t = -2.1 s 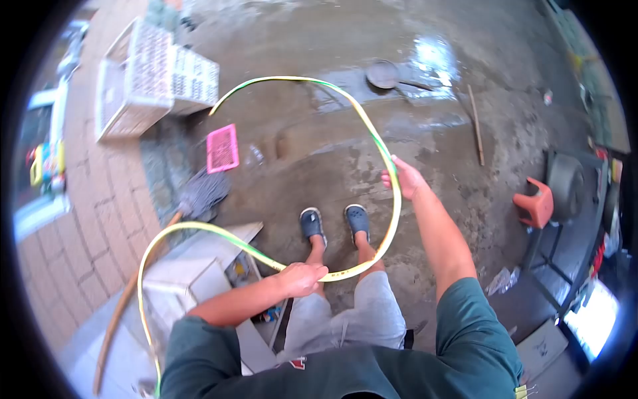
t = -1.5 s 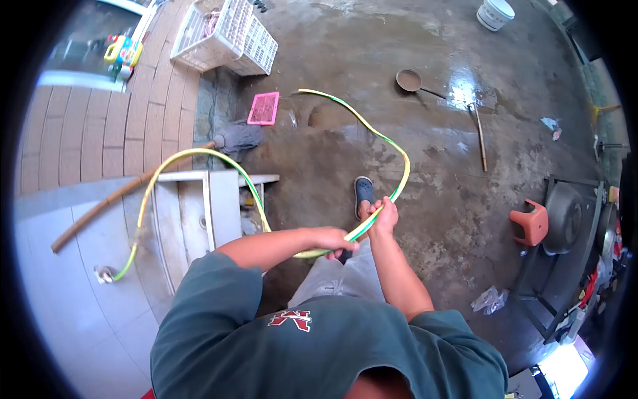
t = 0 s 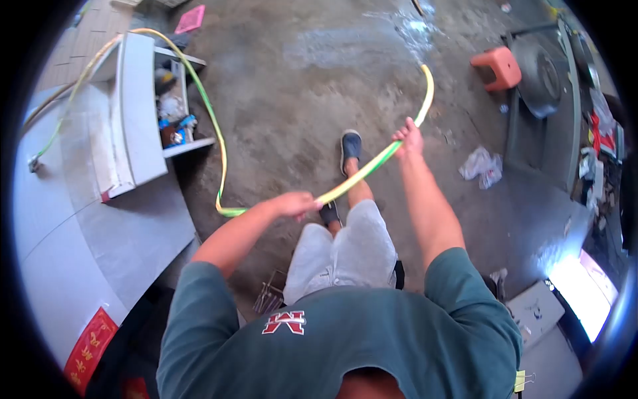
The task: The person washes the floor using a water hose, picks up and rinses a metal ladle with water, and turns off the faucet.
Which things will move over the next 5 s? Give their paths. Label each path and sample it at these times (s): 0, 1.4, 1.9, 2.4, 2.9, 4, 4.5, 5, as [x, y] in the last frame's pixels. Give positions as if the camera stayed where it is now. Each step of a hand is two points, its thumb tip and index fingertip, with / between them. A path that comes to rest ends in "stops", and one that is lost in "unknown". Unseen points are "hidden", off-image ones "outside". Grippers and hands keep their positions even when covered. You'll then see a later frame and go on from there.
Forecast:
yellow and green water hose: [329, 197] [311, 221] [341, 220] [339, 219] [373, 201] [373, 205] [377, 201] [379, 192]
left hand: [319, 205]/[310, 212] [295, 228]/[291, 229] [309, 218]/[305, 219] [349, 186]/[347, 181] [372, 207]/[371, 200] [380, 201]/[378, 195] [379, 203]/[377, 198] [377, 204]/[375, 198]
right hand: [407, 118]/[408, 127] [390, 171]/[387, 177] [384, 166]/[381, 171] [380, 154]/[377, 159] [426, 149]/[421, 153] [436, 145]/[431, 149] [444, 147]/[440, 150] [455, 142]/[451, 146]

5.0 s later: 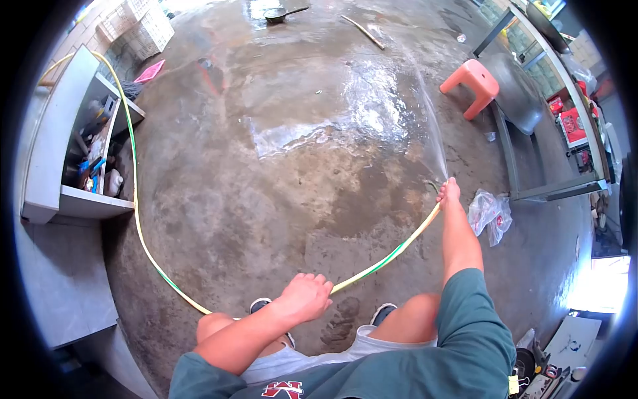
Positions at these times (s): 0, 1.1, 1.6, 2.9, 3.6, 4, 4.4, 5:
yellow and green water hose: [344, 284] [194, 309] [194, 310] [198, 320] [197, 318] [198, 315] [203, 317] [187, 309]
left hand: [330, 302]/[325, 291] [330, 305]/[325, 294] [326, 304]/[322, 296] [330, 314]/[328, 308] [330, 318]/[330, 312] [325, 314]/[324, 307] [331, 312]/[328, 305] [342, 295]/[321, 263]
right hand: [451, 179]/[446, 186] [402, 167]/[399, 179] [380, 144]/[379, 157] [263, 156]/[269, 165] [294, 137]/[298, 148] [336, 123]/[336, 135] [347, 120]/[347, 135] [324, 96]/[325, 110]

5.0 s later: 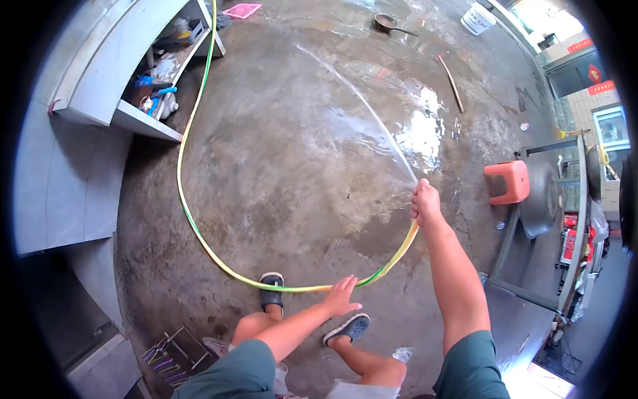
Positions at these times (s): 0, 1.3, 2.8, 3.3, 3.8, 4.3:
yellow and green water hose: [249, 282] [520, 36] [522, 29] [534, 50] [534, 80] [528, 82]
left hand: [358, 304]/[353, 277] [530, 42]/[512, 51] [529, 53]/[525, 59] [532, 52]/[530, 57] [533, 64]/[532, 70] [528, 76]/[527, 82]
right hand: [421, 181]/[417, 193] [528, 33]/[519, 36] [556, 70]/[554, 71] [541, 62]/[541, 65] [514, 63]/[515, 69] [499, 71]/[502, 73]

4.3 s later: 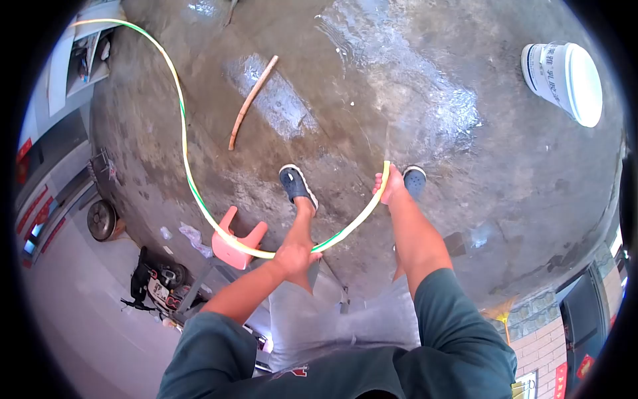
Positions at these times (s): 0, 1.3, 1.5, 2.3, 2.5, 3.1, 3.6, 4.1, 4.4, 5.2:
yellow and green water hose: [244, 248] [254, 225] [251, 228] [242, 245] [253, 243] [274, 263] [262, 248] [311, 162] [372, 58] outside
left hand: [322, 257]/[307, 252] [313, 231]/[305, 230] [312, 235]/[303, 234] [311, 270]/[302, 261] [330, 274]/[318, 263] [371, 295]/[352, 280] [371, 283]/[350, 268] [504, 160]/[460, 162] [550, 38]/[517, 49] unknown
right hand: [391, 166]/[378, 175] [378, 135]/[372, 142] [378, 131]/[372, 139] [415, 156]/[409, 166] [440, 166]/[434, 175] [485, 136]/[481, 150] [478, 96]/[479, 106] [531, 42]/[536, 45] unknown

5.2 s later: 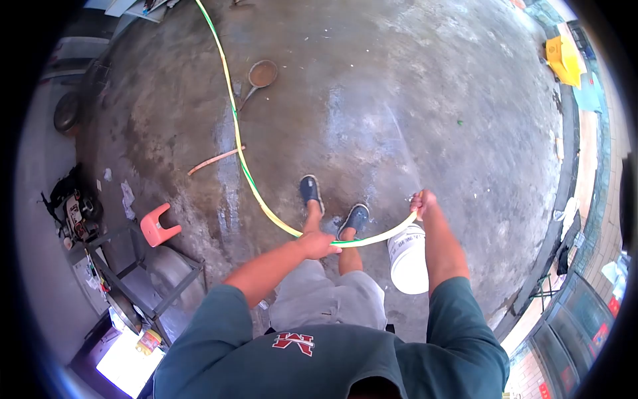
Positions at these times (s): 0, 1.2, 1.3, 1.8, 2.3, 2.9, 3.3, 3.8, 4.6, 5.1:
yellow and green water hose: [281, 224] [204, 228] [202, 227] [221, 218] [220, 209] [259, 181] [216, 116] [236, 53] outside outside
left hand: [340, 249]/[330, 244] [241, 239]/[236, 238] [238, 236]/[232, 235] [261, 221]/[257, 221] [267, 216]/[266, 214] [327, 186]/[320, 184] [299, 116]/[282, 123] [346, 23]/[329, 33] outside outside
right hand: [421, 192]/[418, 195] [304, 164]/[301, 168] [301, 160]/[297, 163] [325, 134]/[321, 138] [347, 136]/[343, 138] [399, 109]/[398, 111] [380, 68]/[378, 69] [419, 46]/[420, 43] outside outside

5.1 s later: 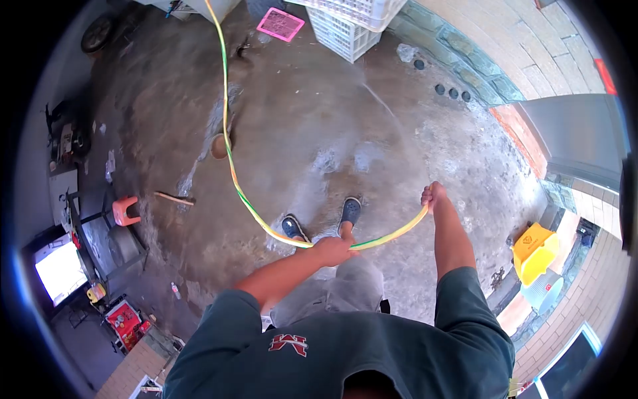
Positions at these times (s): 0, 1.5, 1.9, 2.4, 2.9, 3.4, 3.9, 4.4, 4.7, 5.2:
yellow and green water hose: [276, 235] [229, 218] [209, 227] [224, 224] [238, 216] [224, 222] [206, 240] [210, 239] [208, 233] [225, 220]
left hand: [357, 254]/[348, 249] [278, 219]/[276, 222] [251, 230]/[246, 235] [270, 226]/[263, 231] [291, 212]/[286, 218] [270, 216]/[265, 223] [246, 245]/[242, 248] [247, 243]/[244, 245] [249, 233]/[245, 238] [273, 220]/[268, 224]
right hand: [431, 184]/[428, 188] [379, 136]/[378, 138] [337, 150]/[335, 151] [361, 151]/[359, 154] [364, 116]/[362, 118] [328, 110]/[327, 115] [304, 149]/[302, 152] [319, 153]/[317, 157] [322, 138]/[320, 143] [363, 124]/[361, 128]

